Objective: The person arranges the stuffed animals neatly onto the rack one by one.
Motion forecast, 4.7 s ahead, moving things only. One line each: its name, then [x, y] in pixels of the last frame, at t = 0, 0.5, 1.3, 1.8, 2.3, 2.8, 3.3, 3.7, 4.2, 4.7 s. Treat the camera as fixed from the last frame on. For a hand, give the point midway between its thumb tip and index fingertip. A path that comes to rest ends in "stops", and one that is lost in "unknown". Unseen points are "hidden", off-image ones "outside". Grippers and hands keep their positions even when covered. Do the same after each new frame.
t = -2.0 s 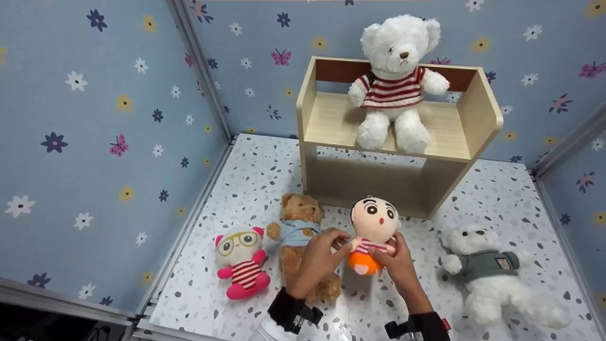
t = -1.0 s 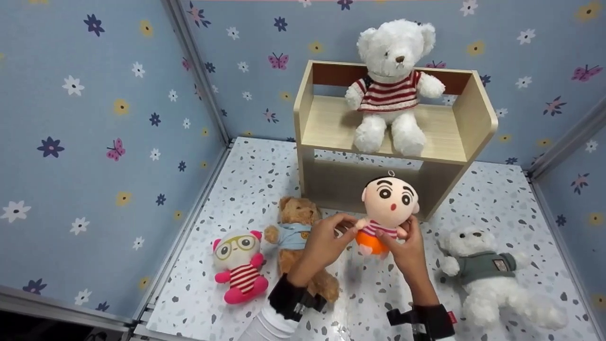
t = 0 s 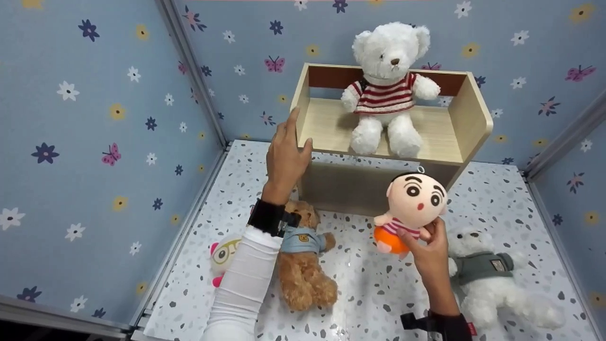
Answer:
cartoon boy plush doll: [410, 211] [425, 211] [459, 188] [481, 155] [481, 125] [469, 114] [455, 108] [451, 113] stops
right hand: [403, 216] [417, 217] [451, 194] [469, 162] [471, 131] [465, 119] [455, 113] [449, 120] [443, 124] [441, 123]

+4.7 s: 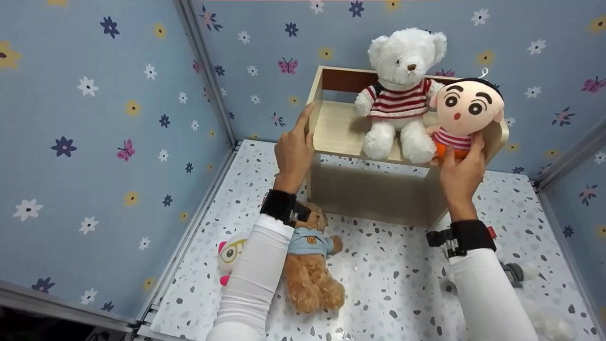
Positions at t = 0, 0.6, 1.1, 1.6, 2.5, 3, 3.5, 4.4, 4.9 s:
left hand: [306, 114] [306, 113] [306, 114] [305, 113] [305, 115] [300, 134] [310, 199] [301, 256] [297, 259]
right hand: [455, 130] [456, 145] [453, 169] [412, 229] [384, 272] [382, 276] [381, 276] [378, 274] [370, 269]

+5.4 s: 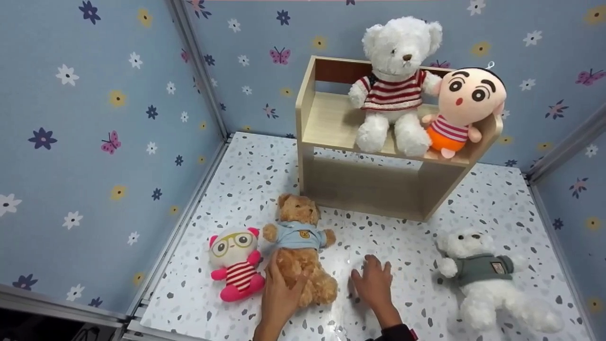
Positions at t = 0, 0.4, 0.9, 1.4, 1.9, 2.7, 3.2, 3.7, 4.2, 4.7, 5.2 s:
brown teddy bear in blue shirt: [300, 248] [301, 249] [301, 250] [302, 250] [302, 251] [303, 252] [303, 254] [303, 254] [303, 255] [305, 257] [310, 258]
left hand: [284, 255] [285, 259] [288, 263] [289, 266] [289, 267] [287, 267] [283, 265] stops
right hand: [353, 259] [342, 254] [335, 253] [321, 256] [311, 262] [308, 267] [307, 268] [308, 268] [308, 268] [309, 267] [313, 262]

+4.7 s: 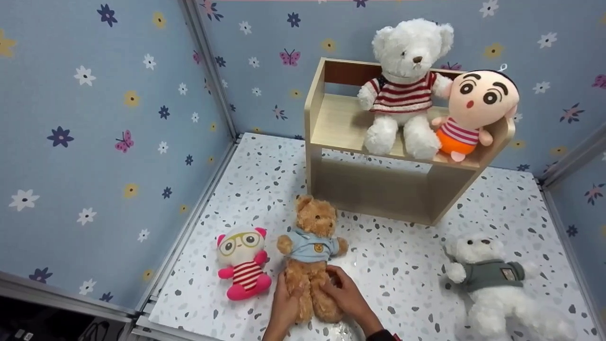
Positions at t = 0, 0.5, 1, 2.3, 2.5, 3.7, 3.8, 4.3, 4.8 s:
brown teddy bear in blue shirt: [312, 258] [316, 259] [326, 262] [320, 270] [319, 271] [317, 264] [315, 262] [318, 254] [323, 242]
left hand: [288, 270] [289, 269] [299, 270] [299, 268] [300, 267] [298, 252] [297, 251] [298, 243] [301, 230]
right hand: [315, 269] [319, 263] [322, 261] [317, 266] [317, 266] [365, 249] [384, 243] [481, 195] [511, 155]

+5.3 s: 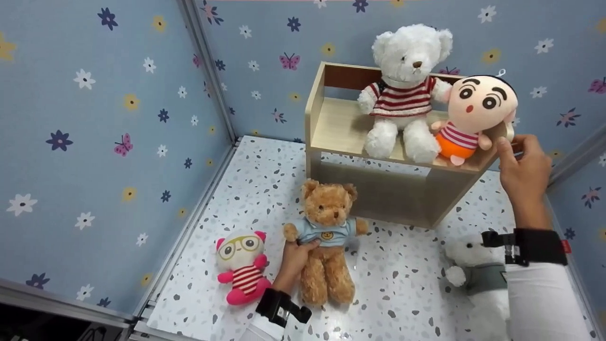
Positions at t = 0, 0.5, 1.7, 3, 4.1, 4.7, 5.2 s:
brown teddy bear in blue shirt: [327, 241] [336, 224] [347, 183] [349, 187] stops
left hand: [306, 228] [316, 212] [330, 163] [322, 176] [323, 217] [318, 254] [310, 274]

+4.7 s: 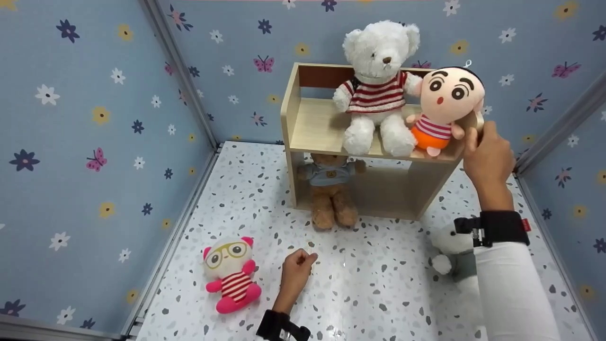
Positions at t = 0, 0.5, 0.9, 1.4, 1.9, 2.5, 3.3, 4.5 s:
pink and white plush with glasses: [232, 275] [232, 275] [232, 275] [232, 275] [232, 275] [232, 275] [223, 272] [260, 273]
left hand: [307, 255] [300, 275] [301, 278] [301, 278] [299, 278] [261, 257] [208, 266] [251, 267]
right hand: [469, 127] [469, 127] [468, 127] [465, 133] [425, 188] [345, 236] [298, 263] [288, 268]

